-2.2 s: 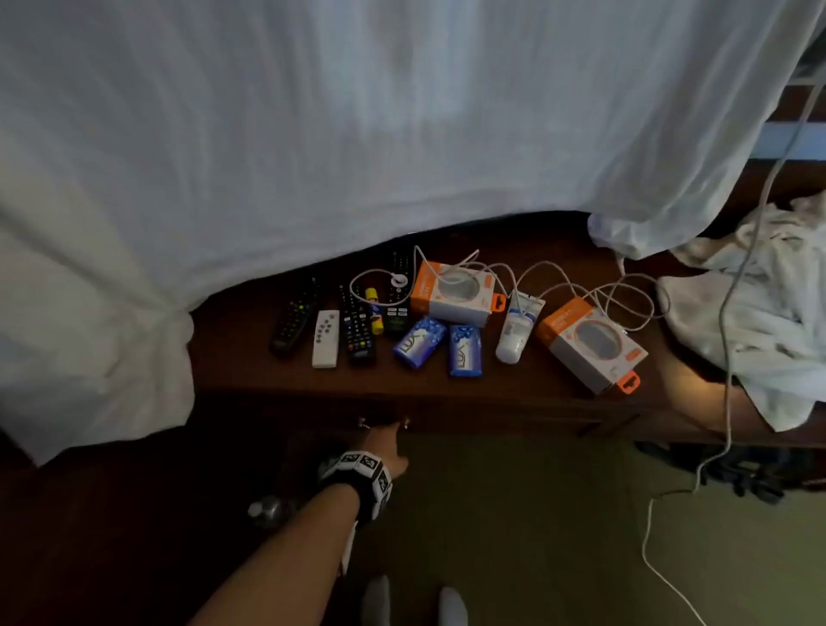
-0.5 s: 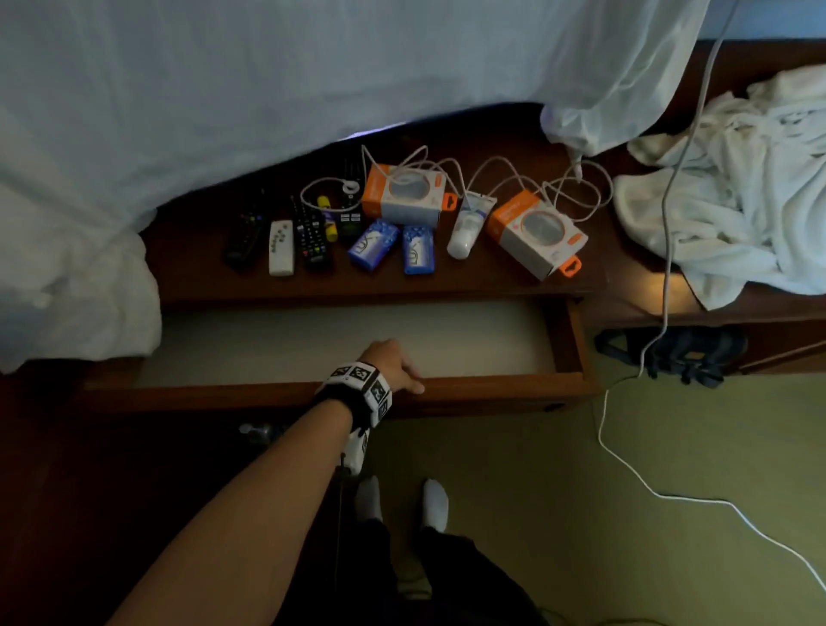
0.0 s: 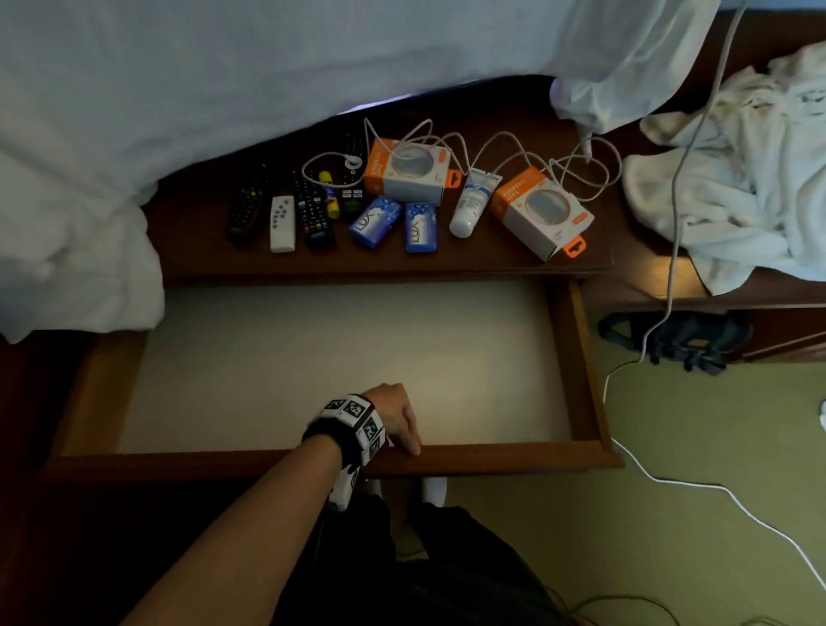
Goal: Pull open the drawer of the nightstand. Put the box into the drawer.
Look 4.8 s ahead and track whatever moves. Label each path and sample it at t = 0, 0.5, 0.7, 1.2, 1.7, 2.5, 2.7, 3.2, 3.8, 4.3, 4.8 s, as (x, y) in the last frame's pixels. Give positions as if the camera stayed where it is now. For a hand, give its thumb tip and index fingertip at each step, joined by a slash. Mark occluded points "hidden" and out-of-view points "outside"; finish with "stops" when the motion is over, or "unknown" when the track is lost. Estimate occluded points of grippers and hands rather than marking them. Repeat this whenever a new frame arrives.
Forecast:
orange and white box: (410, 170) (410, 170) (410, 170) (414, 167) (411, 157) (310, 118) (331, 132) (447, 224) (486, 363) (500, 392) (517, 391)
orange and white box: (542, 213) (542, 213) (542, 213) (540, 203) (537, 183) (548, 170) (540, 169) (579, 244) (563, 372) (568, 388) (579, 386)

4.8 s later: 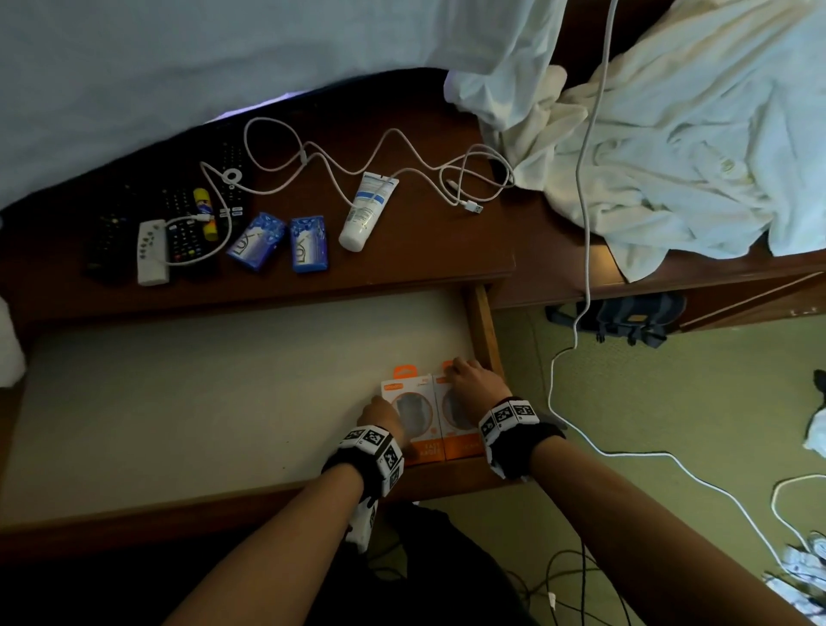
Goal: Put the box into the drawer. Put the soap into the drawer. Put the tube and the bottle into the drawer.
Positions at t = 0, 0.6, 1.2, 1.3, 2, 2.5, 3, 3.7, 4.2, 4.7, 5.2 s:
orange and white box: (413, 417) (384, 415) stops
orange and white box: (460, 416) (428, 407) stops
blue Lux soap bar: (257, 240) (257, 240) (260, 236) (264, 248) (304, 353) (352, 455) (355, 449) (362, 454) stops
blue Lux soap bar: (308, 243) (308, 243) (306, 240) (310, 252) (356, 319) (368, 371) (339, 391) (353, 421) stops
left hand: (410, 432)/(381, 409) (385, 377)/(359, 377) (260, 260)/(248, 244) (264, 262)/(253, 260) (300, 369)/(291, 344) (344, 462)/(350, 439) (326, 439)/(320, 433) (335, 451)/(321, 440) (327, 438)/(316, 436) (184, 234)/(187, 251) (205, 200)/(188, 211)
right hand: (459, 396)/(449, 370) (416, 357)/(408, 333) (303, 287)/(297, 249) (303, 284)/(307, 260) (342, 331)/(352, 318) (365, 372)/(380, 355) (348, 391)/(345, 377) (369, 399)/(364, 396) (366, 400)/(352, 385) (329, 256)/(358, 244) (338, 229)/(375, 229)

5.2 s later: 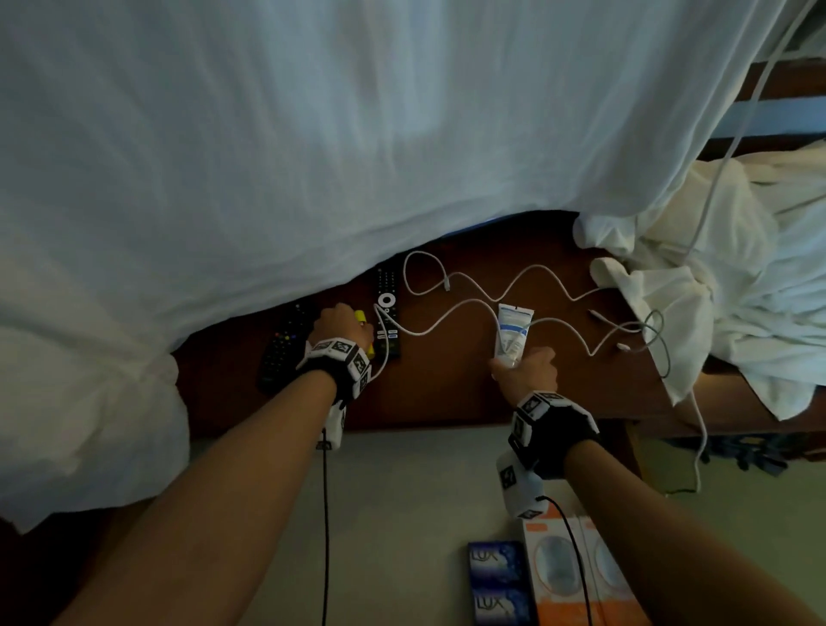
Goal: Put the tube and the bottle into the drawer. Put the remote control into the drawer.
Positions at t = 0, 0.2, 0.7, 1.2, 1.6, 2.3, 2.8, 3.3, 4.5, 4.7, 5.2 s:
white cream tube: (511, 336) (517, 341) (547, 321) (544, 390) (526, 504) (497, 488) (499, 485) (500, 499) stops
yellow glue stick bottle: (365, 330) (367, 320) (356, 260) (451, 406) (470, 497) (475, 506) (481, 507) stops
left hand: (372, 325)/(355, 332) (374, 329)/(356, 327) (366, 262)/(352, 276) (455, 403)/(454, 406) (477, 497)/(470, 500) (489, 507)/(473, 509) (492, 511)/(479, 510) (454, 456)/(447, 476) (336, 326)/(319, 329) (348, 330)/(325, 331) (358, 316)/(335, 326)
right hand: (494, 359)/(527, 359) (506, 347)/(531, 356) (564, 287)/(578, 287) (559, 423)/(534, 407) (514, 485)/(514, 505) (487, 489)/(504, 470) (497, 499)/(513, 478) (481, 451)/(488, 442) (385, 330)/(392, 344) (361, 293)/(368, 303) (382, 319)/(416, 299)

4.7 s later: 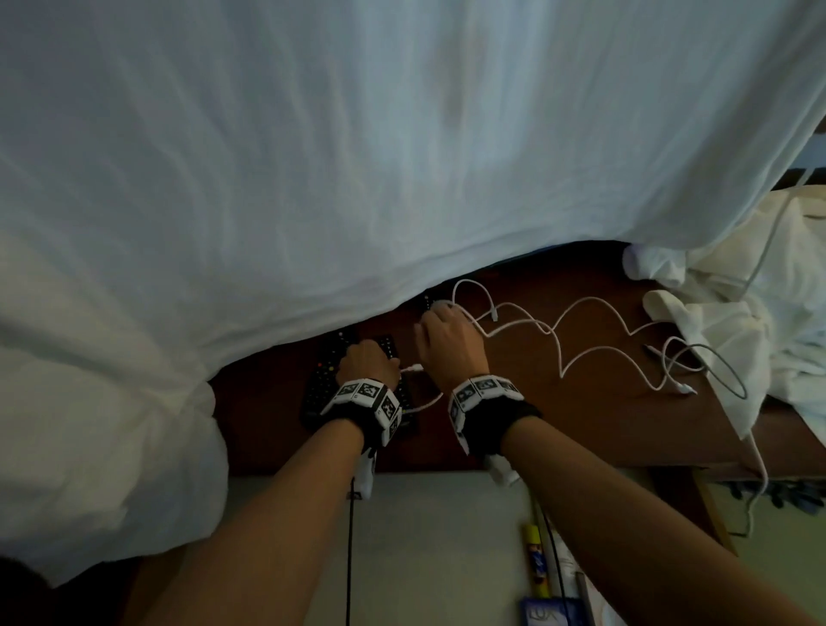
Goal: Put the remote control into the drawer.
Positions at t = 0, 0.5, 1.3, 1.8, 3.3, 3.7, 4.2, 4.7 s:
black remote with silver ring: (432, 316) (432, 316) (441, 351) (469, 360) (599, 417) (549, 504) outside outside
black rectangular remote: (396, 383) (399, 373) (400, 367) (397, 376) (489, 507) (466, 609) (419, 552) (446, 591)
white data cable: (542, 325) (535, 325) (538, 334) (508, 297) (552, 343) stops
left hand: (396, 363)/(370, 362) (405, 347)/(379, 356) (405, 332)/(383, 326) (401, 335)/(388, 331) (497, 486)/(499, 472) outside/(460, 596) (416, 578)/(403, 552) (427, 607)/(432, 578)
right hand: (419, 326)/(425, 337) (431, 351)/(465, 329) (462, 362)/(465, 351) (501, 296)/(492, 295) (589, 368)/(579, 360) (536, 502)/(526, 488) outside/(476, 618) outside

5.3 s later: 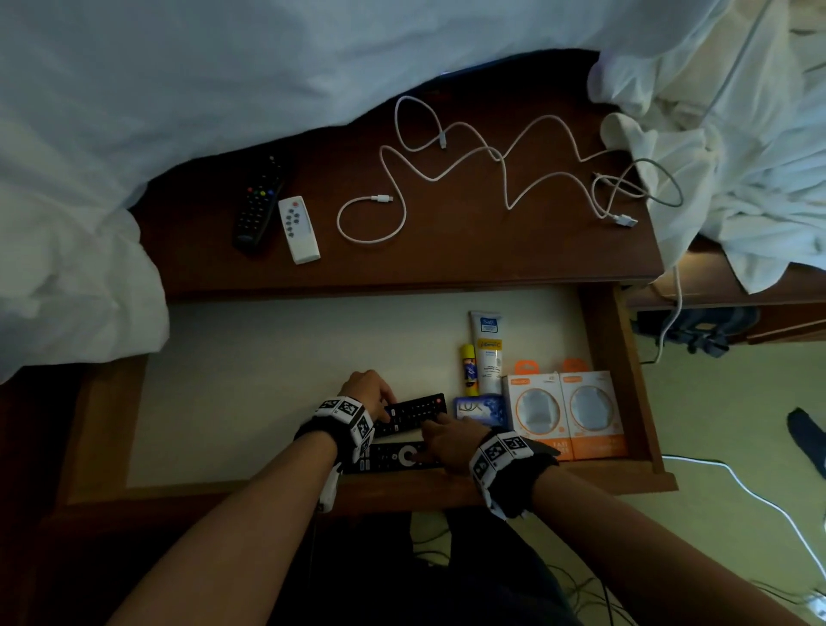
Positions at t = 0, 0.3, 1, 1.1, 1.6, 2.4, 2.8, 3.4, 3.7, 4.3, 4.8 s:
black rounded remote: (258, 204) (258, 204) (258, 204) (258, 204) (258, 200) (373, 380) (409, 396) (394, 397) (391, 397) (413, 387) (413, 387)
small white remote: (298, 230) (298, 230) (298, 230) (298, 230) (314, 238) (436, 302) (435, 350) (387, 360) (384, 371) (397, 365) (397, 365)
white data cable: (493, 151) (493, 151) (493, 151) (493, 151) (493, 151) (493, 151) (493, 151) (493, 151) (493, 151) (493, 151) (525, 130)
left hand: (385, 419)/(392, 401) (394, 425)/(404, 408) (349, 270)/(336, 281) (294, 228)/(289, 232) (264, 230)/(239, 211) (342, 413)/(356, 376) (373, 412)/(389, 382) (376, 401)/(354, 386) (377, 406)/(358, 401) (445, 203)/(437, 205) (518, 123)/(516, 120)
right hand: (436, 463)/(414, 450) (439, 458)/(436, 446) (380, 310)/(363, 309) (350, 280)/(337, 275) (302, 273)/(312, 254) (430, 285)/(427, 300) (442, 344)/(442, 325) (401, 354)/(394, 344) (407, 361)/(393, 351) (488, 199)/(514, 169) (534, 140)/(532, 156)

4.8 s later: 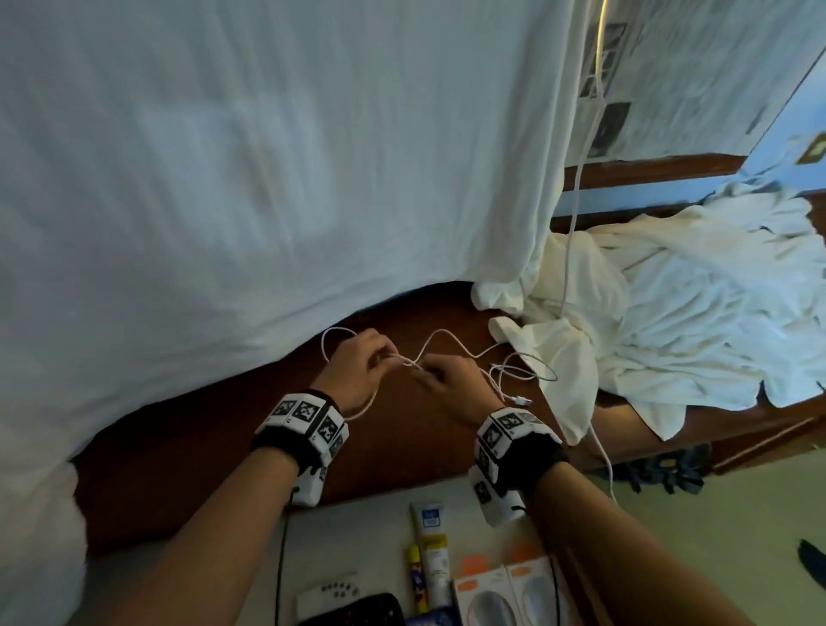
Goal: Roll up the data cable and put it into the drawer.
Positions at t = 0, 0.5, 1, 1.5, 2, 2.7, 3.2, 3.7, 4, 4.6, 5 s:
white data cable: (408, 361) (365, 298) (332, 161) (336, 134) (250, 46) (329, 103) (272, 59) (356, 73) (310, 66) outside (327, 78)
left hand: (399, 361)/(398, 358) (229, 280)/(224, 264) (236, 129)/(238, 162) (320, 114)/(321, 142) (31, 7)/(69, 61) (259, 44)/(202, 144) outside/(184, 98) (366, 128)/(242, 215) outside (301, 249)/(293, 294) outside
right hand: (413, 371)/(416, 381) (467, 280)/(462, 297) (407, 155)/(440, 202) (320, 58)/(366, 124) (394, 2)/(421, 56) outside/(304, 72) outside outside/(324, 14) outside/(260, 9) outside outside/(307, 57)

